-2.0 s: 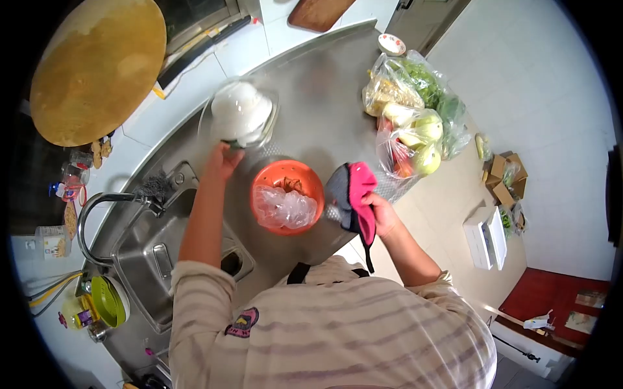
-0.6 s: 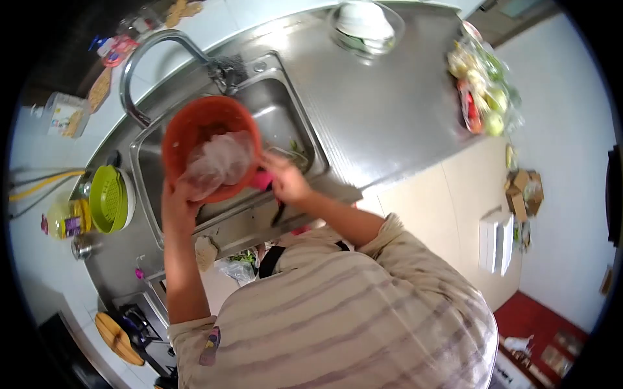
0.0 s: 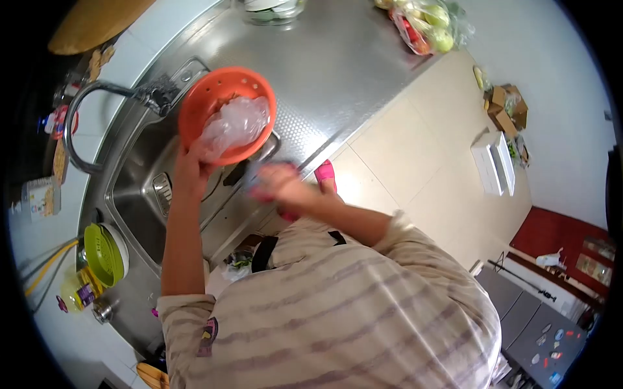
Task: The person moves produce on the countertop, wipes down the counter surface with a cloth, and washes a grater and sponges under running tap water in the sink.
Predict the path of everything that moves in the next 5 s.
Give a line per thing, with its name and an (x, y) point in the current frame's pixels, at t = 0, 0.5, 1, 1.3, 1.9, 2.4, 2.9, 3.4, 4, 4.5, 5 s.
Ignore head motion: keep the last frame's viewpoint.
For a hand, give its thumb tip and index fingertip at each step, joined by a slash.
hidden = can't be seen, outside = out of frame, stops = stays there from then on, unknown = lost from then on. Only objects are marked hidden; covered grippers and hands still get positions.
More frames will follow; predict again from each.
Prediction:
orange colander with plastic bag: (228, 116) (306, 78) (312, 63) stops
pink and grey cloth: (265, 182) (299, 141) (280, 170) (244, 220) (172, 276) (160, 277) (243, 179) (187, 245) (117, 134) (113, 181) (114, 168)
flat white sponge: (195, 270) (195, 270) (195, 270) (197, 267) (163, 294) (152, 287) stops
left hand: (204, 144)/(200, 129) (288, 97)/(282, 85) (231, 191)/(207, 170) (210, 276)/(185, 272) (173, 301)/(165, 299) (161, 289)/(154, 297) (169, 270)/(154, 274) (134, 272)/(141, 268) (163, 262)/(157, 256) stops
right hand: (272, 192)/(259, 184) (316, 157)/(299, 144) (300, 172)/(278, 174) (265, 216)/(247, 230) (187, 291)/(179, 296) (166, 272)/(160, 272) (251, 165)/(238, 178) (200, 242)/(184, 254) (124, 139)/(116, 132) (120, 184)/(111, 190) (123, 171)/(111, 175)

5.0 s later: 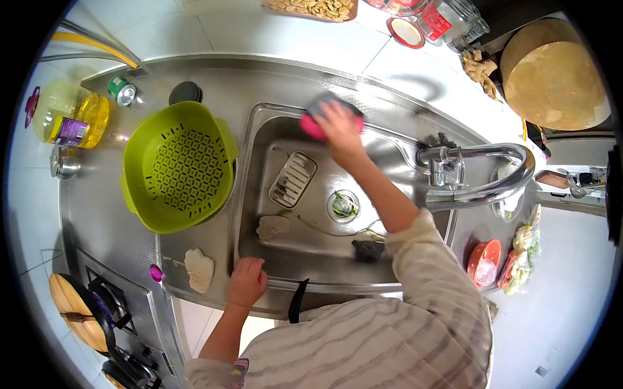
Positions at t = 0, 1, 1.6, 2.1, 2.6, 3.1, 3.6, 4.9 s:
pink and grey cloth: (329, 117) (306, 69) (407, 96) (324, 79) (431, 101) (432, 88) (418, 80) (474, 121)
left hand: (260, 271)/(261, 262) (259, 272)/(262, 262) (375, 112)/(387, 86) (318, 82)/(308, 63) (410, 95)/(429, 98) (427, 104)/(431, 99) (410, 87)/(430, 84) (424, 126)/(437, 116)
right hand: (330, 135)/(316, 114) (291, 84)/(299, 57) (392, 101)/(419, 96) (385, 134)/(392, 116) (385, 136)/(394, 118) (381, 139)/(393, 118) (377, 143)/(393, 116) (463, 126)/(465, 114)

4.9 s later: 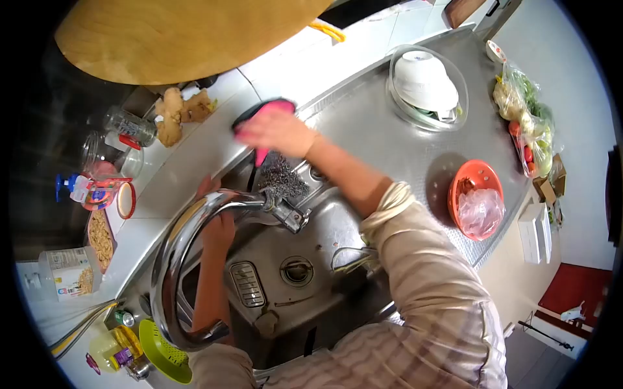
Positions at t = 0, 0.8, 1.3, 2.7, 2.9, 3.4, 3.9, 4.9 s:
pink and grey cloth: (265, 121) (264, 159) (295, 164) (250, 377) (233, 357) (154, 287) (161, 342) (138, 299)
steel wool scrubber: (280, 175) (266, 189) (250, 211) stops
green colander stacked on white bowl: (164, 352) (164, 352) (164, 352) (164, 352) (166, 349) (188, 368) (185, 374) (191, 358)
left hand: (225, 206)/(222, 186) (231, 203)/(232, 193) (214, 230)/(209, 219) (193, 378)/(199, 365) (184, 369)/(188, 358) outside/(202, 382) outside/(203, 387) outside
right hand: (263, 142)/(242, 138) (263, 182)/(258, 179) (312, 188)/(301, 176) (261, 384)/(248, 385) (225, 347)/(220, 347) (161, 296)/(149, 282) (170, 350)/(163, 341) (149, 298)/(135, 300)

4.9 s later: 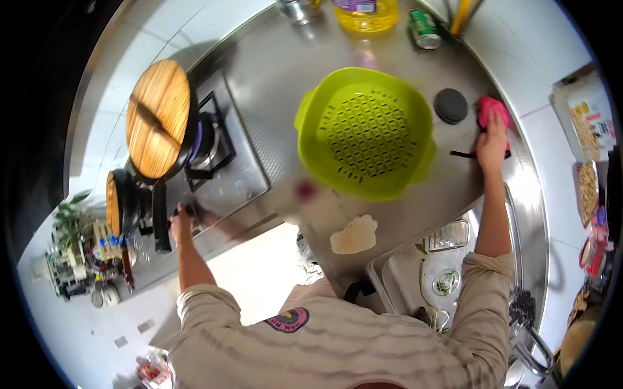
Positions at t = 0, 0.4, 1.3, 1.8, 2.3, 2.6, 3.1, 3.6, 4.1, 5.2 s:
pink and grey cloth: (492, 114) (492, 114) (429, 155) (506, 158) (492, 200) (417, 232) (407, 291) (385, 187) (387, 148) (387, 148)
green colander stacked on white bowl: (365, 134) (365, 134) (358, 132) (469, 98) (483, 112) (486, 119) stops
slotted metal grater tray: (447, 236) (447, 236) (447, 236) (447, 236) (447, 236) (447, 236) (447, 236) (447, 236) (447, 236) (448, 267)
left hand: (183, 202)/(174, 216) (188, 210)/(179, 197) (340, 178)/(342, 164) (447, 134)/(444, 126) (458, 143)/(459, 139) (457, 156)/(440, 147) (395, 320)/(416, 299) (396, 222)/(391, 185) (415, 231)/(436, 215) (387, 244)/(390, 225)
right hand: (488, 134)/(492, 109) (489, 133)/(492, 110) (436, 178)/(425, 162) (510, 184)/(514, 162) (488, 226)/(508, 209) (412, 263)/(422, 242) (406, 311)/(406, 299) (443, 325)/(446, 311) (493, 344)/(503, 340) (457, 294)/(463, 282)

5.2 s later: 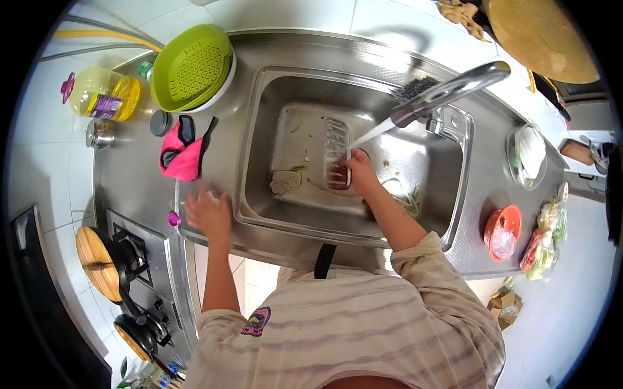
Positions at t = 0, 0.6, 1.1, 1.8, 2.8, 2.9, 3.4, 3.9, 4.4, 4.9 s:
flat white sponge: hidden (358, 169) (367, 156) (357, 152) (333, 146) (346, 124) (356, 128) (352, 145) (367, 134) (370, 164)
slotted metal grater tray: (337, 154) (334, 165) (326, 167) (333, 157) (344, 158) (350, 177) (348, 174) (343, 142) (350, 156) (346, 148)
left hand: (218, 196)/(199, 186) (359, 163)/(362, 152) (325, 161)/(326, 151) (327, 139)/(332, 139) (336, 142)/(357, 146) (347, 150)/(366, 156) (347, 182)/(351, 164) (342, 129)/(355, 132) (354, 146)/(353, 146) (345, 152)/(345, 142)
right hand: (343, 161)/(339, 149) (367, 157)/(359, 154) (355, 160)/(357, 151) (349, 159)/(353, 146) (336, 149)/(342, 138) (342, 131)/(347, 123) (354, 129)/(355, 127) (354, 147)/(349, 142) (363, 143)/(368, 132) (361, 156)/(365, 152)

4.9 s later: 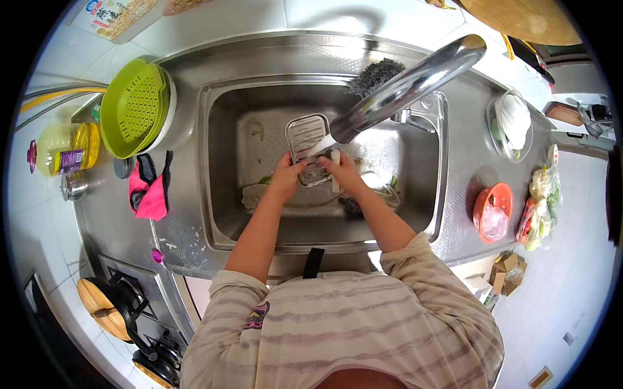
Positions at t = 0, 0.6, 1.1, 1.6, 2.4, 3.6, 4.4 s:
flat white sponge: (336, 165) (337, 159) (334, 155) (343, 156) hidden (401, 156) (317, 183)
slotted metal grater tray: (311, 149) (317, 142) (298, 146) (289, 142) (310, 168) (289, 147) (260, 159)
left hand: (306, 159)/(305, 148) (306, 172)/(308, 165) (299, 159)/(303, 152) (294, 164)/(291, 153) (305, 169)/(296, 150) (260, 165)/(260, 157) (235, 176)/(238, 172)
right hand: (325, 159)/(329, 153) (325, 165)/(325, 157) (320, 155)/(325, 143) (344, 151)/(346, 147) (325, 175)/(321, 163) (398, 140)/(396, 141) (305, 164)/(307, 169)

